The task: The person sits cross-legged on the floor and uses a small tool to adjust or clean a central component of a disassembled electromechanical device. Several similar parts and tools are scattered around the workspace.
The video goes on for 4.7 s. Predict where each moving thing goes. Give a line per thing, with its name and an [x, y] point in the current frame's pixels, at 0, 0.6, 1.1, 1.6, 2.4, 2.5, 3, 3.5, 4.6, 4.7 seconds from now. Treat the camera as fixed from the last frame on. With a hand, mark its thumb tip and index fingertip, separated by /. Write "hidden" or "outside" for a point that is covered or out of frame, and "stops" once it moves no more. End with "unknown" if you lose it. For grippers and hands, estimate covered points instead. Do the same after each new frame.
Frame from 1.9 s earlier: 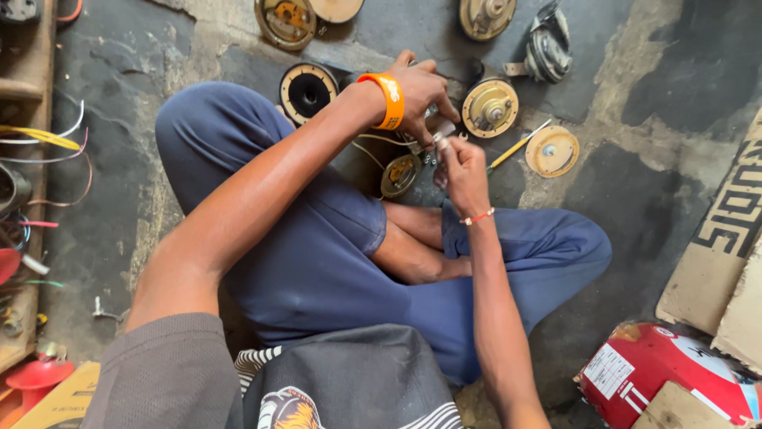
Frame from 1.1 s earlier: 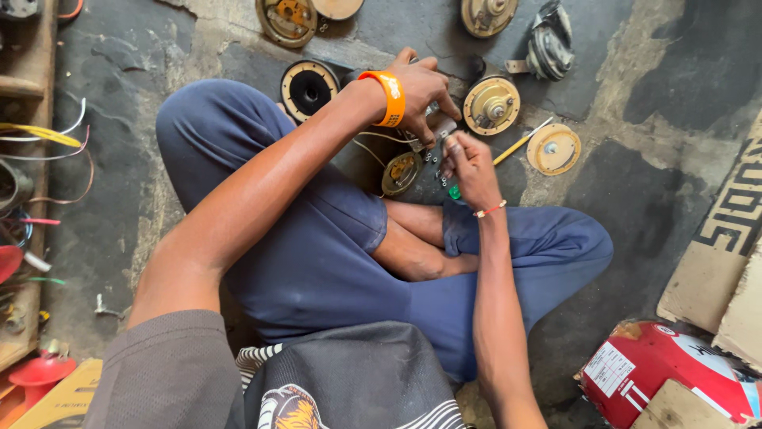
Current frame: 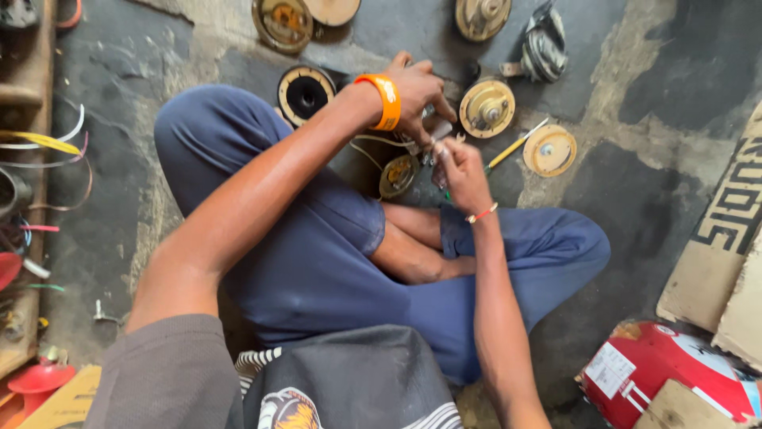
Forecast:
small silver metal contact strip: [433, 142] [438, 138] [435, 138] [460, 125] [445, 134] [444, 134] [447, 131] [448, 128] [436, 133] [433, 132]
right hand: [439, 145]/[438, 161] [445, 139]/[437, 157] [438, 138]/[438, 159] [464, 126]/[465, 149] [450, 137]/[444, 144] [447, 137]/[439, 154] [454, 136]/[445, 149] [451, 133]/[448, 154] [437, 137]/[432, 151] [438, 137]/[438, 152]

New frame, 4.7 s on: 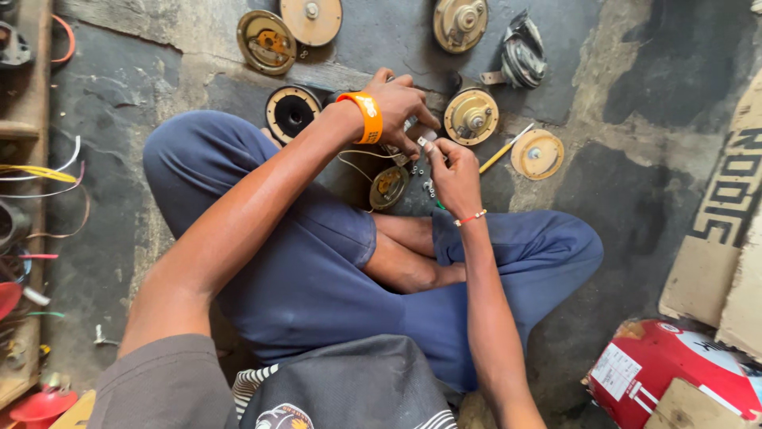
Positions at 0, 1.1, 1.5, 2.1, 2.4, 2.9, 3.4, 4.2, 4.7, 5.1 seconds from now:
small silver metal contact strip: [423, 142] [429, 140] [431, 140] [426, 145] [431, 141] [426, 149] [432, 142] [429, 146] [430, 142] [437, 133]

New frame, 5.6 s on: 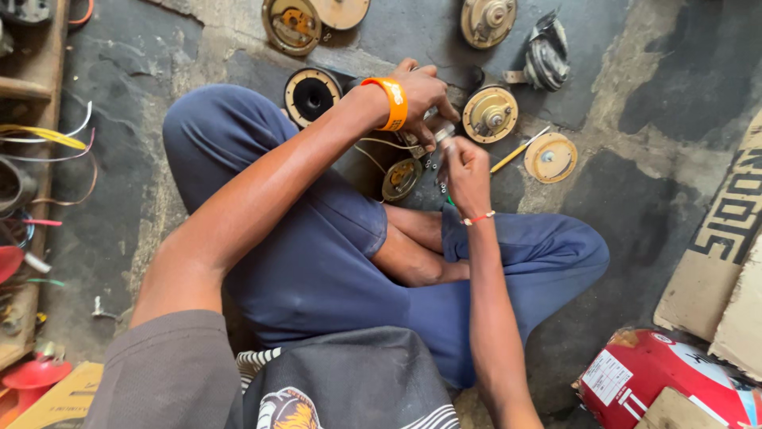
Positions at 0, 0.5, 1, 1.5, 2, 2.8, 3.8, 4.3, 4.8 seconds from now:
small silver metal contact strip: [443, 136] [445, 133] [473, 132] [464, 139] [457, 141] [451, 144] [447, 131] [435, 142] [444, 135]
left hand: [424, 154]/[453, 124] [423, 154]/[452, 125] [422, 156]/[454, 129] [423, 142]/[451, 128] [443, 128]/[456, 119] [439, 124]/[452, 119] [427, 148]/[451, 127] stops
right hand: [449, 140]/[442, 161] [447, 137]/[447, 161] [476, 138]/[469, 157] [469, 142]/[462, 161] [462, 144]/[456, 166] [457, 148]/[454, 169] [452, 136]/[452, 158] [438, 145]/[440, 165] [448, 140]/[442, 153]

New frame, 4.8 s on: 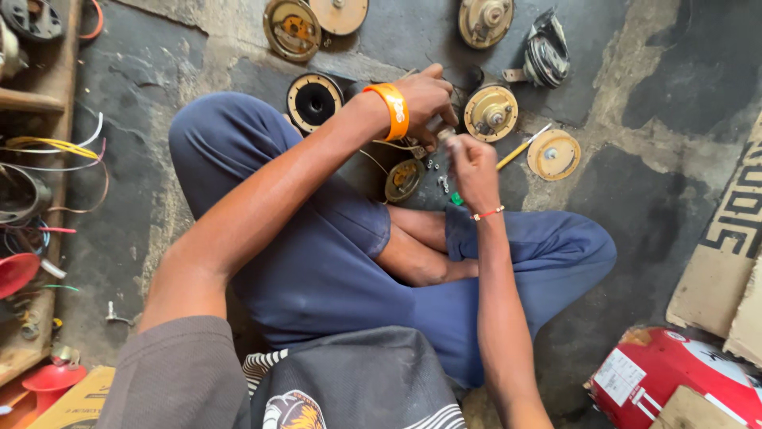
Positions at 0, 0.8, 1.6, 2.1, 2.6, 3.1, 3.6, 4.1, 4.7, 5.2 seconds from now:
small silver metal contact strip: [446, 136] [454, 138] [448, 141] [446, 143] [441, 147] [442, 147] [464, 135] [474, 139] [444, 144] [440, 148]
right hand: [451, 141]/[444, 154] [461, 138]/[451, 152] [452, 147]/[448, 163] [450, 146]/[446, 161] [448, 150]/[447, 167] [447, 147]/[445, 166] [469, 139]/[467, 160] [480, 140]/[477, 164] [452, 145]/[453, 166] [445, 150]/[446, 169]

